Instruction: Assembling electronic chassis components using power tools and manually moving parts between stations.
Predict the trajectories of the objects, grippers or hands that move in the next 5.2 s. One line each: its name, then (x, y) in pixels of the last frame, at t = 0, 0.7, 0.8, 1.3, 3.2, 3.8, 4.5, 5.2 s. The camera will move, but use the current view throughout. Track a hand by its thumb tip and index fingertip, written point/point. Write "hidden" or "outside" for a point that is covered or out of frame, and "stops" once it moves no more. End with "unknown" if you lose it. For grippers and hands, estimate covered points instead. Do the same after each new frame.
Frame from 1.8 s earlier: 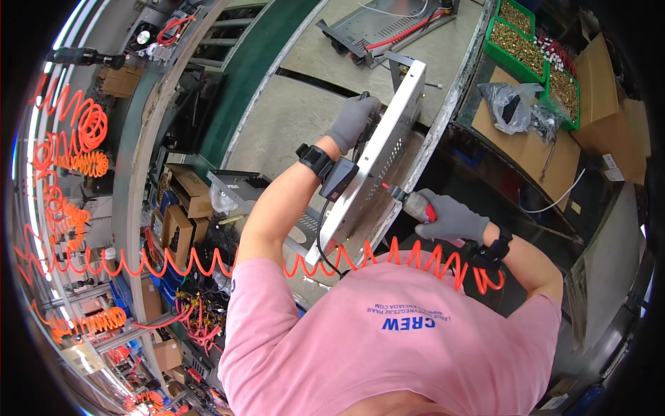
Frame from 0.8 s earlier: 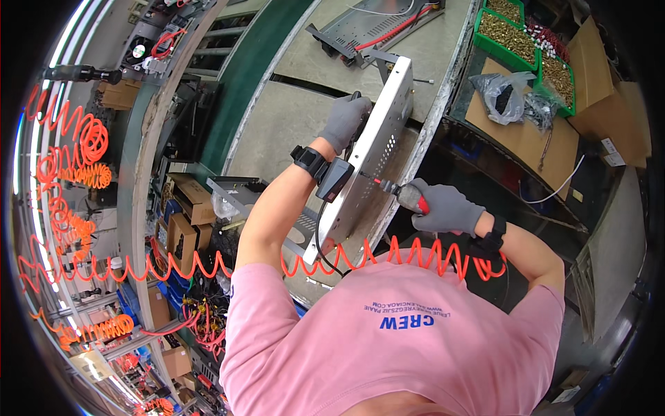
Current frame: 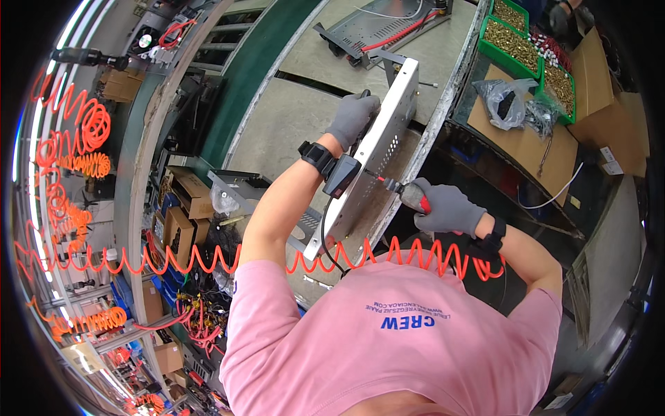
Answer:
red and grey pneumatic screwdriver: (412, 196) (419, 196) (420, 196) (426, 197) (468, 170) (423, 181) (489, 192) (570, 272)
grey L-shaped metal chassis: (371, 166) (371, 166) (371, 166) (371, 166) (325, 204) (320, 164) stops
green-handled pliers: (366, 112) (343, 124) (345, 124) (245, 154) hidden hidden hidden hidden
left hand: (377, 105)/(378, 112) (352, 88)/(362, 96) (353, 88)/(363, 96) (247, 107)/(265, 96) (274, 253)/(254, 253) (324, 132)/(296, 132) (412, 213)/(419, 203) (564, 182)/(561, 167)
right hand: (420, 218)/(417, 187) (423, 217)/(421, 184) (423, 217)/(422, 183) (430, 220)/(429, 187) (462, 192)/(461, 166) (424, 203)/(421, 169) (474, 200)/(484, 190) (567, 267)/(571, 264)

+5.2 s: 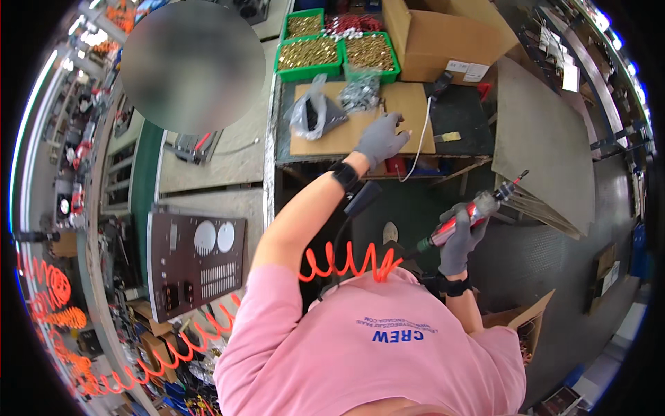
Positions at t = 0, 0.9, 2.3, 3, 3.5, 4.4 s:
red and grey pneumatic screwdriver: (473, 211) (489, 197) (311, 227) (281, 220) (287, 228) (263, 262)
black cooling fan with white cable: (441, 85) (426, 85) (237, 271) (210, 269) stops
left hand: (408, 134)/(400, 123) (412, 91)/(407, 94) (231, 269)/(241, 262) (227, 360)/(233, 348) (271, 412)/outside outside
right hand: (463, 211)/(470, 202) (482, 194)/(489, 187) (319, 248)/(311, 225) (286, 228)/(287, 223) (294, 240)/(293, 233) (273, 275)/(270, 264)

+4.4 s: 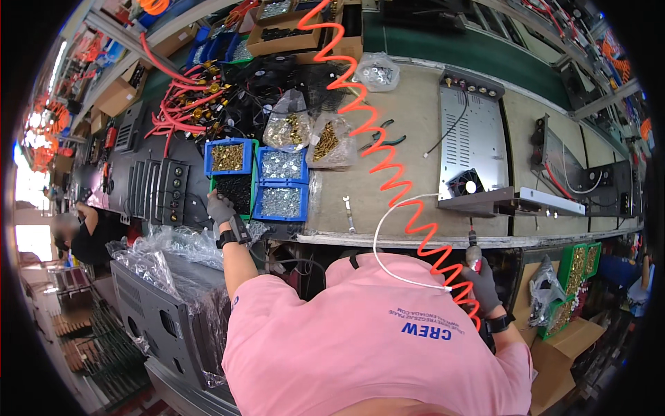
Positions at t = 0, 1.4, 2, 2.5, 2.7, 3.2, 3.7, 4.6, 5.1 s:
red and grey pneumatic screwdriver: (474, 258) (466, 265) (463, 260) (463, 258) (467, 260) (484, 281) (478, 298) (475, 299) (492, 295)
round wire fan guard: hidden hidden hidden hidden hidden hidden hidden (369, 114) (419, 193)
left hand: (210, 191)/(216, 189) (456, 202)/(461, 196) (451, 198)/(455, 192) (452, 198)/(459, 193) (416, 188)/(425, 202) (323, 104)/(326, 112) (317, 101)/(313, 103) (371, 121)/(372, 115) (418, 193)/(417, 200)
right hand: (465, 270)/(468, 260) (452, 285)/(473, 256) (450, 280)/(471, 250) (449, 276)/(469, 247) (453, 279)/(475, 249) (466, 296)/(484, 277) (460, 305)/(479, 292) (459, 309)/(483, 292) (480, 310)/(497, 288)

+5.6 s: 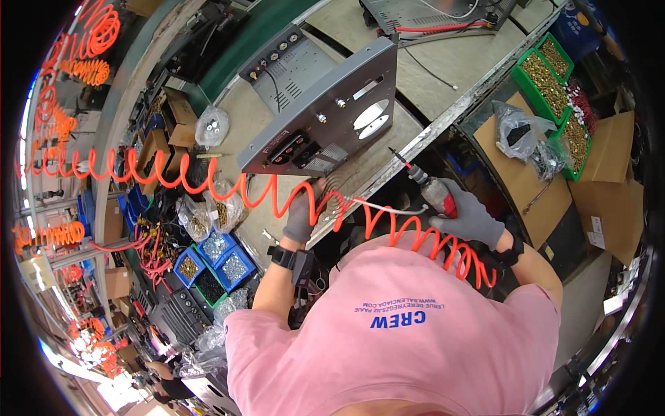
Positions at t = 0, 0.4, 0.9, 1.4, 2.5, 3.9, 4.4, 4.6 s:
red and grey pneumatic screwdriver: (436, 194) (449, 186) (446, 183) (437, 181) (426, 176) (430, 163) hidden hidden
round wire fan guard: (331, 198) (327, 167) (350, 183) (370, 170) (385, 150) hidden hidden hidden
left hand: (321, 187)/(326, 185) (321, 161)/(327, 175) (349, 184)/(354, 187) (367, 170)/(359, 171) (383, 156)/(376, 151) (330, 210)/(333, 201) (325, 153)/(326, 143) (318, 151)/(328, 144)
right hand: (435, 222)/(436, 181) (446, 211)/(448, 172) (445, 208)/(448, 173) (437, 206)/(437, 170) (428, 198)/(429, 166) (425, 181)/(429, 155) (428, 182)/(433, 176) (430, 183)/(435, 180)

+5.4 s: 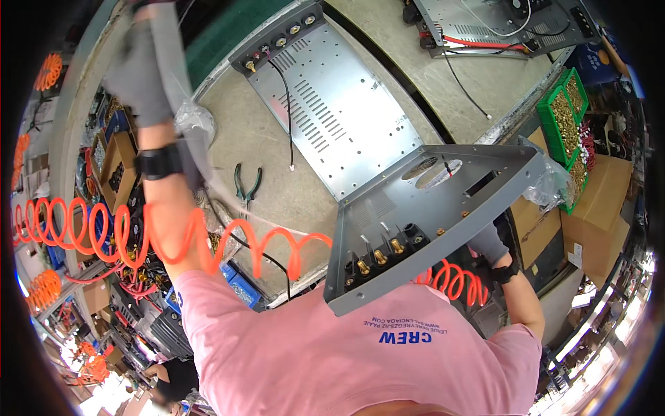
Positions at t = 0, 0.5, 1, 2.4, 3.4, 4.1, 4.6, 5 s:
red and grey pneumatic screwdriver: hidden hidden hidden hidden hidden hidden (461, 203) (447, 240)
black cooling fan with white cable: (146, 26) (239, 96) (188, 29) (420, 159) (422, 158) (423, 158) (419, 154) (419, 154)
left hand: (156, 23)/(157, 25) (233, 74)/(221, 80) (151, 40)/(159, 36) (418, 158)/(407, 160) (417, 156)/(406, 160) (419, 153)/(404, 157) (399, 146)/(397, 147) (296, 199)/(300, 198)
right hand: (455, 228)/(459, 207) (452, 231)/(461, 211) (455, 229)/(459, 218) (464, 233)/(465, 222) (470, 241)/(470, 229) (458, 223)/(457, 207) (455, 220)/(463, 197) (435, 255)/(439, 237)

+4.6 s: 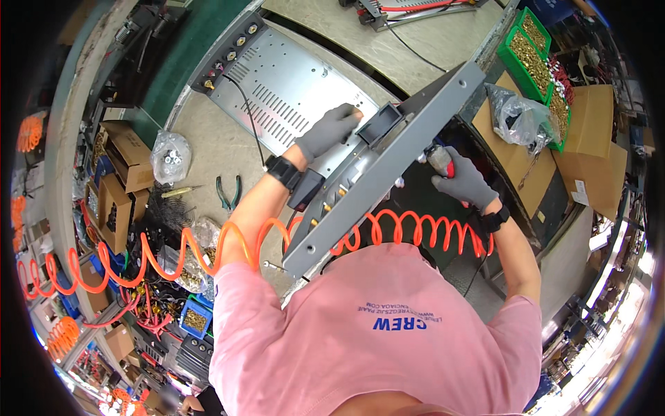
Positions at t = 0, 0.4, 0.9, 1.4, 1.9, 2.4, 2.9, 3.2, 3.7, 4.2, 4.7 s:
red and grey pneumatic screwdriver: (441, 161) (434, 202) (415, 204) (424, 200) (421, 184) (413, 174) (412, 186) (414, 187) (414, 190) hidden hidden
left hand: (360, 121)/(360, 123) (276, 198)/(281, 196) (354, 170)/(365, 169) (374, 172)/(380, 168) (377, 152)/(386, 145) (362, 144)/(368, 142) (363, 156)/(367, 153) (363, 155)/(367, 151) (316, 187)/(323, 191) (354, 137)/(358, 130) (361, 137)/(366, 131)
right hand: (438, 180)/(441, 156) (426, 219)/(426, 201) (418, 224)/(416, 195) (428, 223)/(423, 194) (422, 205)/(422, 182) (414, 196)/(415, 174) (414, 209)/(415, 185) stops

